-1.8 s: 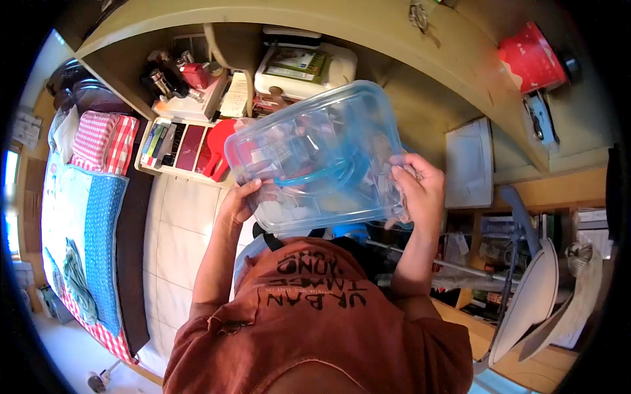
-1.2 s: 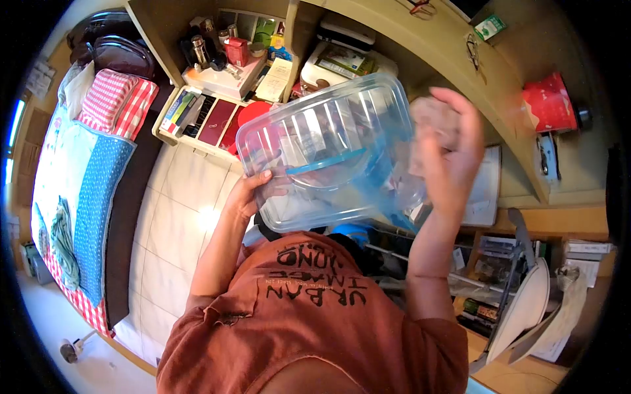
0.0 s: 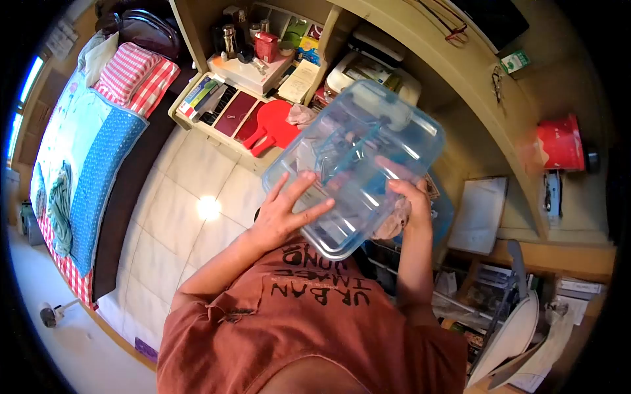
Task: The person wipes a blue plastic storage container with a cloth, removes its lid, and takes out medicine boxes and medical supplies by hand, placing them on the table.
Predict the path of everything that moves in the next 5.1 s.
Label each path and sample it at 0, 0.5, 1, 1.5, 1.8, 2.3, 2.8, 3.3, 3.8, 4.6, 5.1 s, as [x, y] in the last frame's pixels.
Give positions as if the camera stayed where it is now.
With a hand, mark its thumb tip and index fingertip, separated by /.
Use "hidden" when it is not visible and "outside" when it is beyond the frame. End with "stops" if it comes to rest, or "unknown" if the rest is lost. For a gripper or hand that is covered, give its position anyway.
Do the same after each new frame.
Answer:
clear plastic lid with blue handle: [353, 167] [345, 158] [343, 156] [267, 130] [270, 129] [283, 128] stops
pinkish cloth: [392, 217] [394, 208] [392, 207] [404, 215] [446, 239] [427, 244] [340, 182] [363, 158] [363, 150] stops
long white medicine box: hidden hidden hidden hidden [435, 218] [435, 218] [435, 218] [435, 222] [438, 220] [370, 157] [366, 166]
left hand: [303, 212]/[326, 200] [271, 187]/[292, 152] [281, 195]/[290, 158] [243, 167]/[239, 146] [251, 157]/[248, 148] [283, 161]/[278, 172] [322, 158]/[340, 168] [362, 172]/[368, 153] [400, 213]/[409, 198] [366, 160]/[364, 146] [358, 177]/[358, 153]
right hand: [395, 184]/[382, 163] [394, 182]/[373, 162] [389, 176]/[377, 168] [425, 185]/[417, 179] [478, 223]/[470, 214] [436, 223]/[430, 217] [350, 168]/[351, 157] [421, 225]/[440, 222] [425, 235]/[444, 228] [425, 200]/[435, 202] [433, 193]/[437, 192]

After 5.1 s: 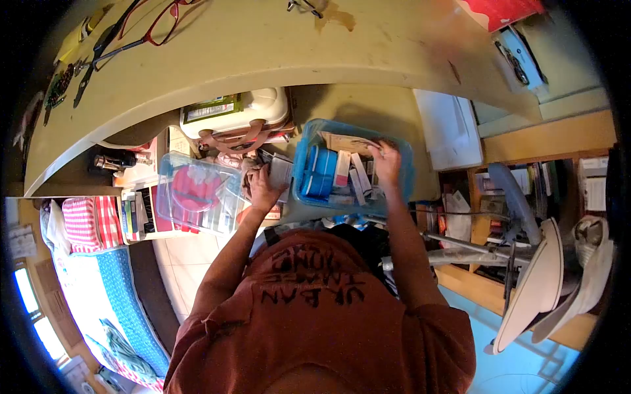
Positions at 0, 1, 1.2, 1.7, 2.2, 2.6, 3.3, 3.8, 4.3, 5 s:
brown paper medicine packet: [350, 144] [313, 158] [331, 156] [299, 155] [276, 188] [256, 186] [217, 183] stops
brown paper medicine packet: hidden [262, 181] [266, 186] [253, 186] [243, 178] [249, 192] [215, 189] [218, 189] hidden hidden
small white bottle with yellow cap: hidden hidden hidden hidden [331, 146] [331, 146] [331, 143] [287, 159] [259, 174] [256, 170]
left hand: [284, 186]/[268, 165] [239, 187]/[254, 179] [238, 190]/[254, 184] [243, 200]/[247, 187] [239, 196]/[242, 185] [237, 205]/[242, 195] [206, 198]/[207, 193] [207, 207]/[213, 215] [266, 184]/[271, 168] [268, 180]/[271, 167]
right hand: [369, 148]/[376, 141] [332, 148]/[331, 140] [343, 137]/[339, 125] [318, 148]/[319, 139] [298, 186]/[294, 182] [276, 193]/[273, 190] [340, 144]/[344, 142] [307, 159]/[299, 145] [281, 167]/[272, 157] [276, 161]/[269, 155]

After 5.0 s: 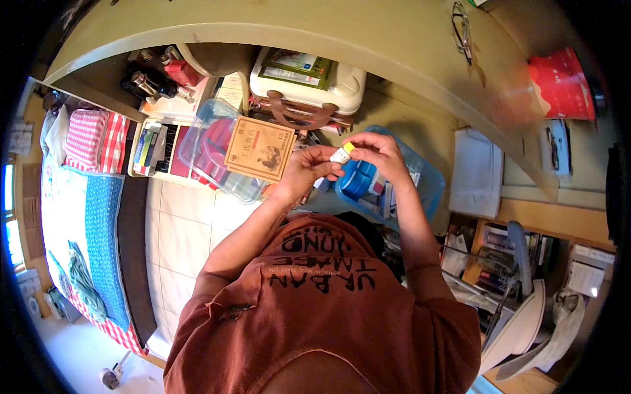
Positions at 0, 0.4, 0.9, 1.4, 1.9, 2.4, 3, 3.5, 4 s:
small white bottle with yellow cap: [342, 154] [333, 156] [211, 129] [181, 108] [184, 102] hidden hidden hidden hidden
left hand: [337, 166]/[341, 155] [332, 168]/[335, 157] [221, 137]/[216, 126] [190, 111]/[179, 106] [212, 126]/[204, 117] [338, 194]/[347, 188] [402, 200]/[405, 196] [409, 194]/[402, 178] [415, 185]/[410, 192]
right hand: [353, 152]/[346, 144] [343, 154]/[337, 146] [337, 169]/[333, 158] [364, 188]/[363, 179] [410, 199]/[414, 194] [424, 353]/[400, 318] [495, 330]/[468, 305] [439, 250]/[433, 251] [418, 207]/[423, 196]

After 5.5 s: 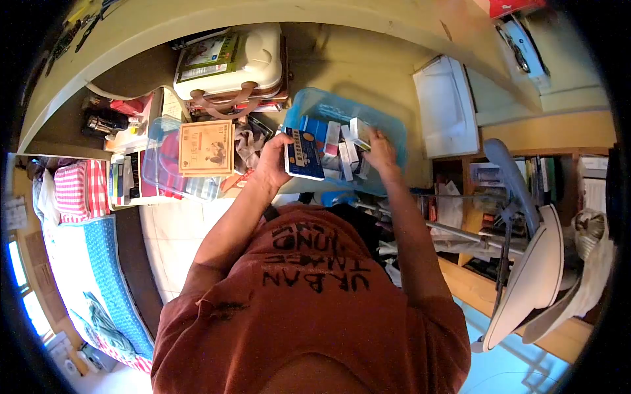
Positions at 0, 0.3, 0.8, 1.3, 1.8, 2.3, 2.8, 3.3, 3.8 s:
dark blue medicine box: [304, 155] [303, 159] [313, 157] [304, 150] [288, 146] [280, 146] [279, 148] [279, 150] [283, 153]
white and green medicine box: [361, 133] [366, 124] [352, 132] [339, 124] [328, 126] [324, 126] [310, 140] [300, 150] [290, 154]
left hand: [292, 140]/[311, 137] [301, 147]/[316, 141] [313, 141]/[326, 138] [309, 136]/[315, 128] [297, 136]/[301, 126] [284, 134]/[292, 129] [270, 122]/[290, 128] [278, 118]/[295, 124] [291, 149]/[296, 131]
right hand: [366, 151]/[368, 132] [369, 140]/[375, 131] [364, 133]/[357, 124] [345, 135]/[345, 121] [332, 141]/[332, 129] [339, 131]/[335, 124] [327, 140]/[323, 134] [316, 148]/[313, 142] [303, 155]/[304, 150]

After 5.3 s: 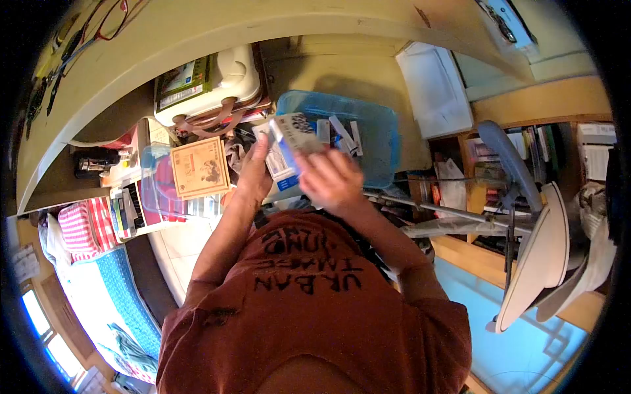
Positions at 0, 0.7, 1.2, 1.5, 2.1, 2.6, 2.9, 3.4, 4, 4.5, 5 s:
dark blue medicine box: [285, 177] [255, 195] [259, 193] [272, 191] [249, 199] [251, 197] [251, 197] [242, 197] [218, 220] [224, 210] [234, 208]
white and green medicine box: [274, 153] [251, 164] [253, 164] [266, 160] [236, 169] [238, 168] [238, 168] [230, 169] [202, 197] [210, 183] [221, 178]
white medicine box with blue swirls: [299, 138] [237, 168] [240, 169] [248, 165] [222, 177] [223, 176] [225, 177] [216, 176] [192, 208] [199, 193] [209, 188]
white and pink medicine box: [342, 132] [341, 133] [362, 132] [305, 142] [257, 159] [258, 158] [259, 159] [250, 157] [217, 185] [229, 174] [242, 172]
white, blue and red medicine boxes: hidden [348, 159] [348, 159] [348, 159] [348, 159] [346, 160] [348, 151] [340, 138] [240, 142] [245, 149] [245, 149]
left hand: [262, 136]/[276, 134] [228, 164]/[234, 154] [230, 164]/[238, 154] [240, 159]/[257, 146] [212, 173]/[227, 155] [214, 171]/[226, 153] [214, 171]/[228, 154] [207, 174]/[225, 152] [181, 207]/[191, 187] [190, 189]/[203, 170] [200, 183]/[212, 163]
right hand: [311, 174]/[303, 154] [340, 132]/[347, 130] [368, 122]/[371, 124] [313, 140]/[315, 140] [354, 142]/[362, 134] [349, 163]/[354, 152] [351, 163]/[349, 149] [345, 143]/[343, 127] [239, 159]/[247, 123] [262, 140]/[262, 129] [333, 137]/[339, 134]

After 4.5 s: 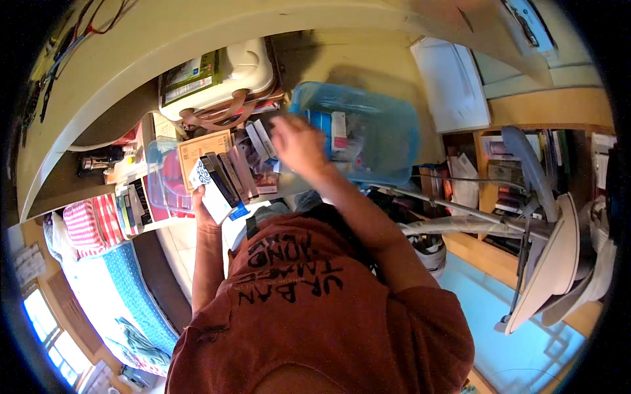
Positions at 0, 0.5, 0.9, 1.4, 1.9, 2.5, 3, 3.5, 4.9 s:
dark blue medicine box: [237, 208] [247, 206] [252, 204] [255, 201] [255, 203] [251, 203] [228, 202] [216, 212] [212, 218]
white and green medicine box: [222, 180] [234, 175] [238, 172] [239, 170] [239, 172] [234, 172] [207, 176] [193, 189] [195, 195]
white medicine box with blue swirls: [210, 191] [221, 186] [224, 182] [227, 180] [227, 184] [221, 184] [196, 189] [186, 203] [186, 205]
white and pink medicine box: [242, 170] [255, 168] [260, 165] [260, 161] [261, 164] [256, 163] [225, 160] [210, 174] [213, 182]
pink and blue plastic packet: hidden [359, 158] [359, 158] [359, 158] [359, 158] [365, 154] [381, 123] [229, 145] [216, 145]
left hand: [200, 187]/[213, 166] [211, 181]/[223, 159] [213, 177]/[227, 158] [214, 175]/[229, 156] [213, 179]/[223, 158] [209, 182]/[219, 159] [183, 188]/[195, 166] [175, 204]/[181, 180] [177, 205]/[187, 181]
right hand: [278, 135]/[277, 124] [347, 129]/[353, 126] [362, 127]/[362, 125] [374, 122]/[377, 118] [351, 144]/[356, 135] [358, 142]/[360, 130] [392, 124]/[399, 112] [254, 132]/[267, 124] [267, 188]/[266, 182]

